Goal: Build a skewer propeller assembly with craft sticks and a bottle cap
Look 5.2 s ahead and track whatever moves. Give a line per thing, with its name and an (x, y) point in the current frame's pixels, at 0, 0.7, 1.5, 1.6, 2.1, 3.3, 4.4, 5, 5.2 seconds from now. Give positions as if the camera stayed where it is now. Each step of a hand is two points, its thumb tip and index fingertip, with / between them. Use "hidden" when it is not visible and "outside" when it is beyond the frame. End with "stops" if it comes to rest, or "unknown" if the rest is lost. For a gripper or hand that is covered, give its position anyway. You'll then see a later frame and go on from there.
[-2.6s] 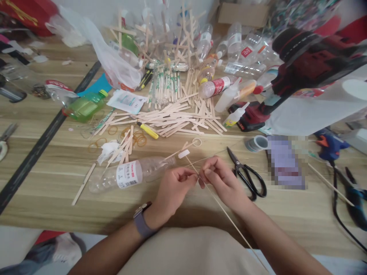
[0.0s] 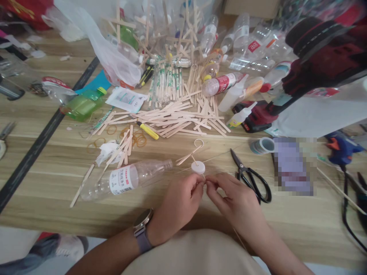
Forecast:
wooden skewer with white cap and craft-stick propeller: (208, 186) (209, 186) (211, 187) (210, 187) (211, 188) (213, 191) (214, 190) stops
thin string: (204, 180) (206, 181) (208, 182) (207, 182) (209, 186) (211, 189) (211, 189) stops
left hand: (202, 184)/(205, 190) (202, 183)/(207, 189) (204, 187)/(209, 193) (204, 187)/(209, 193) (205, 190)/(210, 197) (207, 195)/(212, 202) (207, 193)/(212, 197) (208, 196)/(214, 201) (208, 196)/(214, 200)
right hand: (210, 182)/(205, 187) (214, 182)/(207, 187) (215, 184)/(207, 188) (215, 186)/(206, 188) (214, 185)/(210, 193) (217, 190)/(211, 198) (220, 192)/(211, 195) stops

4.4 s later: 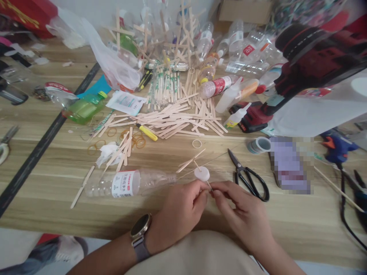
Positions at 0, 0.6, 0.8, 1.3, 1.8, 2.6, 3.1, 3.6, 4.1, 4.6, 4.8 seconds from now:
wooden skewer with white cap and craft-stick propeller: (211, 189) (211, 189) (213, 190) (210, 189) (211, 191) (216, 200) (216, 193) (217, 180) (234, 196) (237, 198) (238, 199)
clear plastic bottle with white and red label: (129, 183) (129, 183) (129, 183) (129, 183) (129, 183) (129, 183) (130, 183) (128, 192) stops
thin string: (209, 188) (209, 188) (211, 189) (209, 189) (210, 189) (210, 190) (205, 176) (208, 174) (215, 173) (224, 185) (225, 187)
left hand: (204, 191)/(210, 195) (205, 194)/(212, 200) (205, 195)/(211, 198) (205, 195)/(208, 200) (205, 196)/(210, 200) (204, 193)/(209, 196) (206, 177)/(205, 182) (208, 172)/(207, 181) (213, 176)/(215, 191) unknown
right hand: (217, 190)/(208, 193) (216, 190)/(209, 195) (218, 190)/(209, 193) (215, 191)/(207, 193) (215, 191)/(207, 195) (217, 191)/(212, 195) (205, 175)/(205, 179) (200, 176)/(200, 187) (211, 184)/(211, 193) (227, 193)/(230, 198) (229, 195)/(233, 202)

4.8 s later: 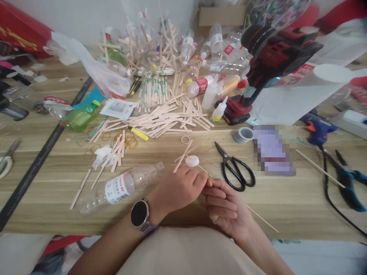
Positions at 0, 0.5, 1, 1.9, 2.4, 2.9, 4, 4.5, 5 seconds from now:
wooden skewer with white cap and craft-stick propeller: (219, 183) (213, 185) (217, 198) (209, 190) (212, 190) (211, 188) (213, 191) stops
left hand: (201, 178)/(201, 181) (199, 179)/(198, 186) (203, 184)/(204, 192) (200, 183)/(201, 187) (201, 181)/(205, 185) (204, 178)/(204, 185) stops
right hand: (210, 180)/(214, 186) (218, 201)/(219, 196) (210, 203)/(222, 214) (208, 183)/(206, 187) (210, 181)/(211, 187) (209, 180)/(207, 182) (211, 167)/(214, 174) (210, 167)/(212, 177) (210, 168)/(212, 179)

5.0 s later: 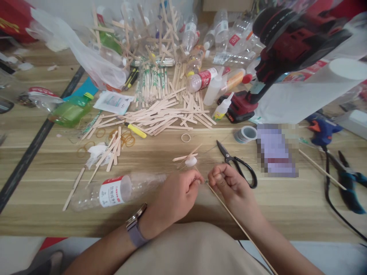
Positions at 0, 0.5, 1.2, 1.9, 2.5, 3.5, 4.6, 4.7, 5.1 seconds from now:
clear plastic bottle with white and red label: (118, 191) (118, 191) (118, 183) (118, 188) stops
thin string: (206, 182) (206, 182) (205, 182) (201, 185) (200, 184) (200, 184) (201, 186) stops
left hand: (195, 182)/(203, 186) (195, 180)/(203, 184) (197, 183)/(199, 183) (192, 184)/(195, 187) (189, 187)/(198, 188) (194, 183)/(195, 189) (193, 184)/(194, 193) stops
right hand: (213, 171)/(215, 182) (213, 170)/(214, 180) (207, 178)/(215, 182) (205, 186)/(206, 188) (206, 186)/(205, 187) (205, 183)/(206, 185) (204, 183)/(210, 186) (203, 183)/(211, 186) (204, 184)/(214, 188)

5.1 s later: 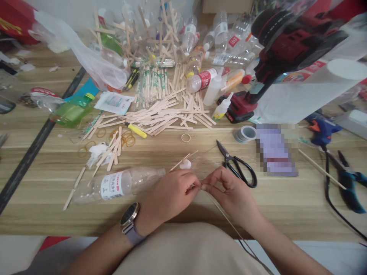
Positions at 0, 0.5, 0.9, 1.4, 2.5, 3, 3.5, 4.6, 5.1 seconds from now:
thin string: (201, 186) (201, 189) (199, 188) (197, 185) (195, 179) (194, 183) (194, 183) (189, 178) (191, 177)
left hand: (193, 185)/(195, 194) (194, 190)/(196, 196) (191, 191)/(194, 196) (188, 190)/(191, 194) (187, 183)/(190, 189) (186, 189)/(188, 196) (186, 190)/(189, 193) (185, 192)/(195, 202) (183, 183)/(193, 191)
right hand: (204, 183)/(213, 188) (203, 185)/(212, 189) (201, 186)/(206, 190) (201, 186)/(202, 187) (197, 181)/(195, 177) (198, 179)/(199, 186) (201, 173)/(201, 179) (201, 179)/(199, 183) (199, 170)/(199, 178)

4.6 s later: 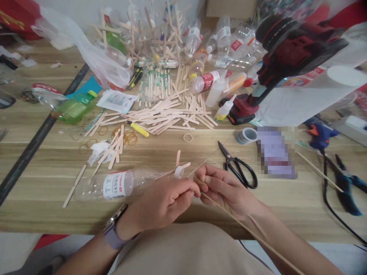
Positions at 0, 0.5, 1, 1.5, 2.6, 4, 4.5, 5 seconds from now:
wooden skewer with white cap and craft-stick propeller: (213, 202) (211, 193) (208, 191) (201, 192) (206, 197) (202, 199) (205, 202) (205, 199)
thin string: (194, 176) (195, 176) (195, 177) (193, 178) (194, 181) (197, 190) (199, 195) (197, 189)
left hand: (189, 191)/(199, 201) (187, 181)/(197, 190) (194, 176)/(198, 183) (186, 181)/(194, 189) (192, 181)/(191, 188) (186, 189)/(194, 201) (188, 193)/(196, 205) (185, 187)/(193, 196)
right hand: (206, 178)/(203, 182) (205, 168)/(203, 177) (200, 171)/(199, 177) (197, 166)/(198, 172) (198, 180)/(196, 184) (202, 191)/(199, 196) (202, 196)/(201, 197) (202, 190)/(198, 194)

